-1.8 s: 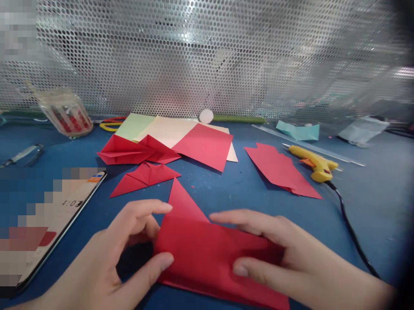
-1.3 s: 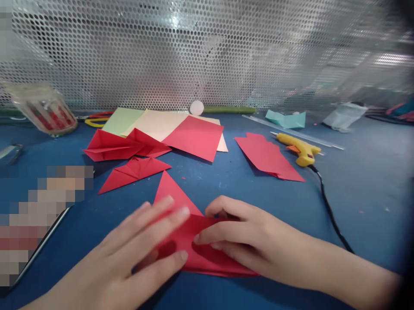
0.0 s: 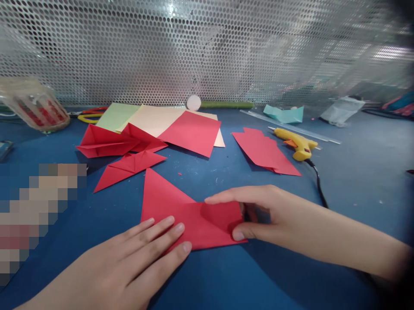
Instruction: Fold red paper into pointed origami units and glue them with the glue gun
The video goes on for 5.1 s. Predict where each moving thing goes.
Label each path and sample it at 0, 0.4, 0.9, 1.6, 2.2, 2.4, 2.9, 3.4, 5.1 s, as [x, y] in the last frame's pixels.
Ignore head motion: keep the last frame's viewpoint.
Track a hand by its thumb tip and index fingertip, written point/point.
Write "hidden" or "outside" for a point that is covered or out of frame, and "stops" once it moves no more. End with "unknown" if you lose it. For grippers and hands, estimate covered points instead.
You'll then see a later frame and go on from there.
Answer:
left hand: [136, 262]/[187, 249] [136, 262]/[186, 249] [134, 265]/[184, 251] [135, 260]/[182, 250] [144, 258]/[185, 249] [149, 261]/[186, 247] [152, 267]/[175, 252] [182, 280]/[189, 238] unknown
right hand: [224, 229]/[198, 202] [226, 231]/[197, 208] [228, 223]/[213, 251] [218, 237]/[205, 238] [226, 228]/[207, 236] [233, 224]/[196, 244] [237, 233]/[192, 253] [236, 237]/[189, 251] [244, 230]/[239, 258]

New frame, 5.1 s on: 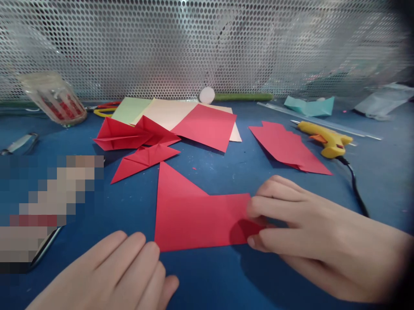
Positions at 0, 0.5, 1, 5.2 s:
red paper sheet with a diagonal fold: [201, 218] [202, 218] [202, 218] [203, 283]
right hand: [267, 230]/[261, 258] [279, 234]/[300, 266] [250, 234]/[221, 253] [275, 298]/[223, 234]

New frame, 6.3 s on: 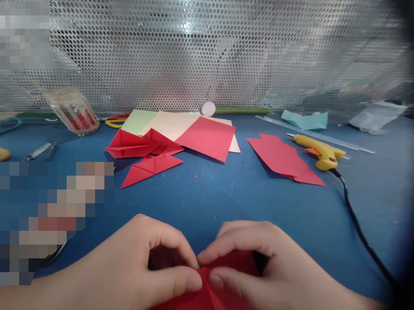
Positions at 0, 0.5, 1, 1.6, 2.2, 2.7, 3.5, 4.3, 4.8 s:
red paper sheet with a diagonal fold: [206, 293] [207, 295] [209, 291] [213, 272] [212, 273] [211, 275] [210, 269] [207, 251] [215, 253]
left hand: [203, 276]/[202, 290] [200, 274]/[203, 294] [198, 266]/[199, 282] [194, 252]/[174, 275] [183, 237]/[175, 256] [182, 241]/[177, 254] [183, 230]/[176, 255] [168, 209]/[167, 218] [188, 271]/[204, 255]
right hand: [200, 274]/[184, 270] [206, 276]/[203, 288] [198, 267]/[198, 269] [207, 225]/[226, 246] [221, 224]/[245, 257] [222, 237]/[231, 252] [222, 226]/[252, 254] [219, 218]/[227, 239] [230, 210]/[250, 242]

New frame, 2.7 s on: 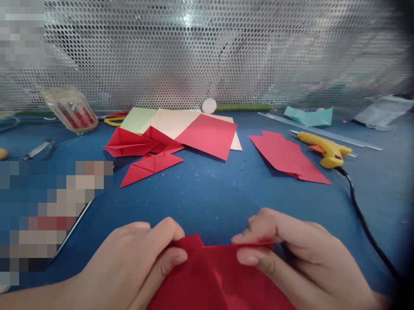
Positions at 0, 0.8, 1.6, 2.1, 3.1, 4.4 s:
red paper sheet with a diagonal fold: [212, 279] [211, 273] [208, 253] [216, 255] [213, 255] [213, 252]
left hand: [181, 243]/[177, 255] [182, 232]/[176, 257] [167, 209]/[166, 218] [188, 274]/[205, 256] [183, 255]/[211, 240] [179, 307]/[215, 244]
right hand: [224, 239]/[233, 255] [223, 227]/[255, 256] [220, 218]/[229, 240] [231, 210]/[252, 243] [232, 214]/[247, 250] [239, 222]/[268, 251]

